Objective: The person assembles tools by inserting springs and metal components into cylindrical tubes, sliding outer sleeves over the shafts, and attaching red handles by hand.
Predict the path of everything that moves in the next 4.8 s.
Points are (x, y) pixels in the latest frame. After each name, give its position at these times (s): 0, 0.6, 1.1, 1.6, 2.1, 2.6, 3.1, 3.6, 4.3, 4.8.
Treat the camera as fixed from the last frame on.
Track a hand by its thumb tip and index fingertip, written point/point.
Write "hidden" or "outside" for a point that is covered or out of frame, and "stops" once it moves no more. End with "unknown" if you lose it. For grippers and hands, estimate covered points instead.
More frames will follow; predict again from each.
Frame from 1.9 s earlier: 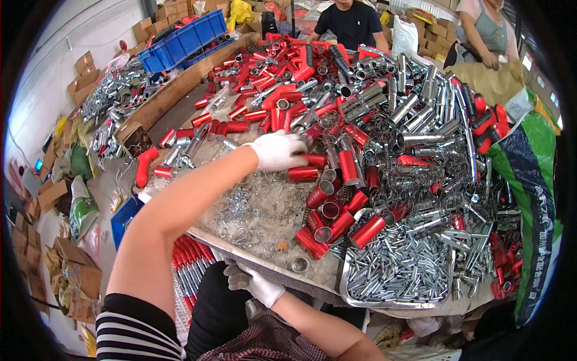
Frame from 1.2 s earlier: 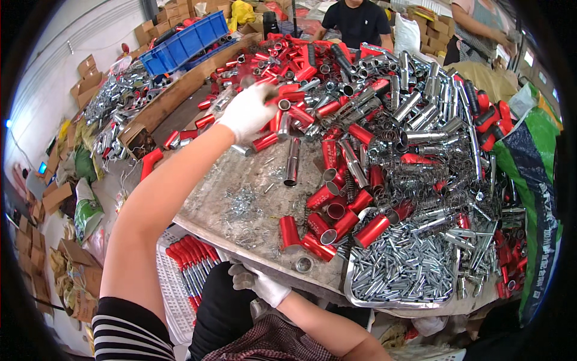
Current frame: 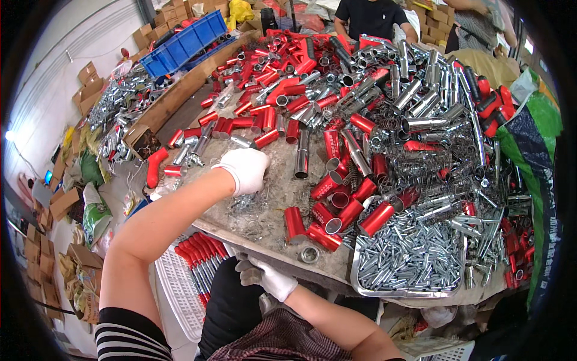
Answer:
bunch of wire coil springs: (263, 157) (253, 159) (257, 170) (262, 181) (264, 180) (268, 179) (424, 175) hidden hidden hidden
left hand: (261, 184)/(258, 175) (257, 167)/(256, 159) (269, 193)/(258, 182) (269, 176)/(267, 172) (272, 192)/(268, 186) (276, 166)/(275, 165) (421, 178)/(413, 157) (249, 181)/(257, 173) (286, 242)/(290, 204) (291, 233)/(282, 201)

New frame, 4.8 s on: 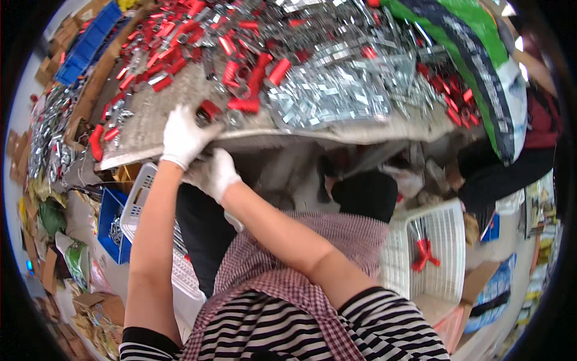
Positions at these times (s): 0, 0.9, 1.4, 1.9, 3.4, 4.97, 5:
red metal sleeve: (207, 111) (215, 164) (185, 160) (279, 131) hidden hidden hidden
left hand: (218, 123)/(201, 103) (208, 175)/(226, 149) (176, 177)/(207, 154) (285, 157)/(274, 104) (244, 113)/(247, 95) (175, 120)/(174, 116) (176, 121)/(175, 117)
right hand: (205, 141)/(184, 143) (274, 161)/(260, 156) (287, 123)/(275, 121) (290, 117)/(276, 117) (256, 62)/(249, 53) (207, 86)/(209, 81) (204, 81)/(207, 77)

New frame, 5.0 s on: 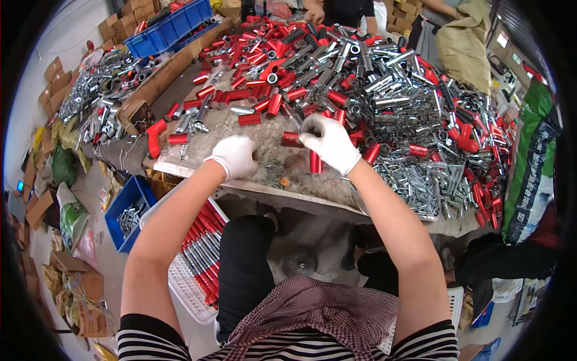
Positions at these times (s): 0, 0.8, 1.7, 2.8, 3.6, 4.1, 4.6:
left hand: (254, 160)/(252, 155) (246, 148)/(244, 144) (304, 162)/(303, 158) (282, 164)/(271, 141) (327, 261)/(324, 252) (237, 129)/(231, 123) (309, 184)/(304, 173)
right hand: (302, 140)/(303, 135) (417, 112)/(417, 105) (389, 206)/(391, 201) (312, 234)/(297, 230) (330, 257)/(321, 246) (336, 200)/(323, 189) (304, 206)/(288, 201)

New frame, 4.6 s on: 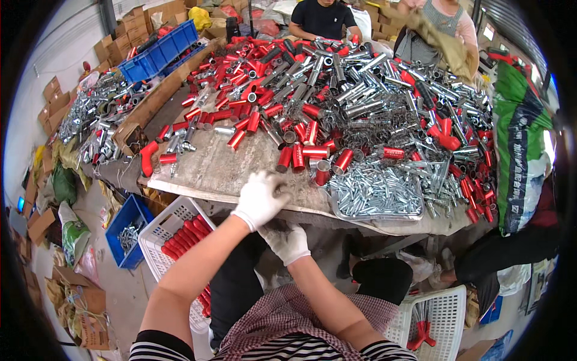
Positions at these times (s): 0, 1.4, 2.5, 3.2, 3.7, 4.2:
left hand: (287, 194)/(283, 184) (302, 249)/(302, 244) (275, 186)/(275, 182) (313, 254)/(315, 243) (307, 274)/(296, 266) (316, 252)/(312, 248)
right hand: (288, 216)/(273, 212) (304, 224)/(288, 222) (313, 226)/(288, 229) (333, 236)/(312, 232) (310, 263)/(302, 265) (322, 245)/(318, 245)

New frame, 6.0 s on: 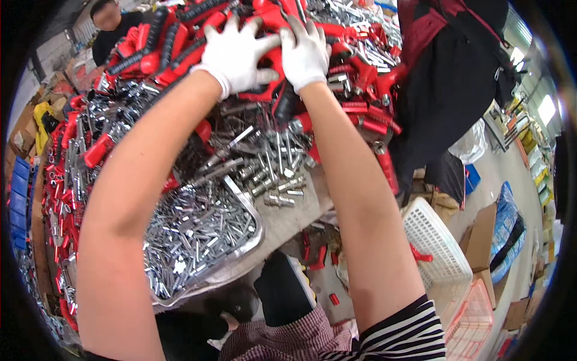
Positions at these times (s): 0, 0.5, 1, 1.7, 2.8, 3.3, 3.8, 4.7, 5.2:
heap of red and black handles: (239, 45) (257, 59) (273, 74) (256, 34) hidden hidden hidden (256, 87) (256, 87)
red pistol-grip handle: (311, 284) (311, 284) (311, 284) (311, 284) (311, 284) (311, 284) (311, 284) (103, 106) hidden
right hand: (280, 31)/(289, 18) (278, 33)/(289, 17) (281, 39)/(293, 21) (289, 54)/(304, 34) (344, 299)/(345, 301) (333, 294)/(339, 294) (304, 289)/(311, 290) (104, 69)/(126, 51) (382, 221)/(377, 216)

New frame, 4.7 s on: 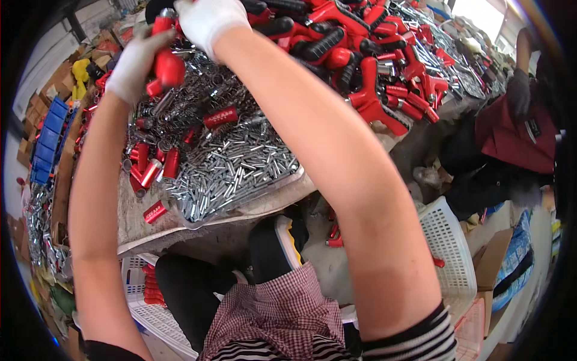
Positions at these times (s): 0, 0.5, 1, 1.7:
right hand: (184, 15)/(202, 6) (405, 199)/(401, 194) (357, 244)/(365, 236) (361, 233)/(362, 234)

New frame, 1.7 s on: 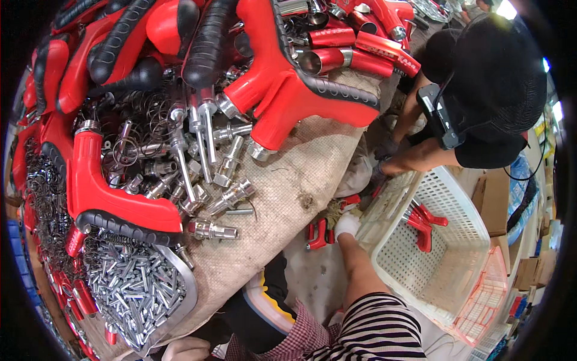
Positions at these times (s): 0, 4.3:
red pistol-grip handle: (319, 236) (343, 270)
right hand: (346, 218)/(347, 217) (323, 272)/(330, 252)

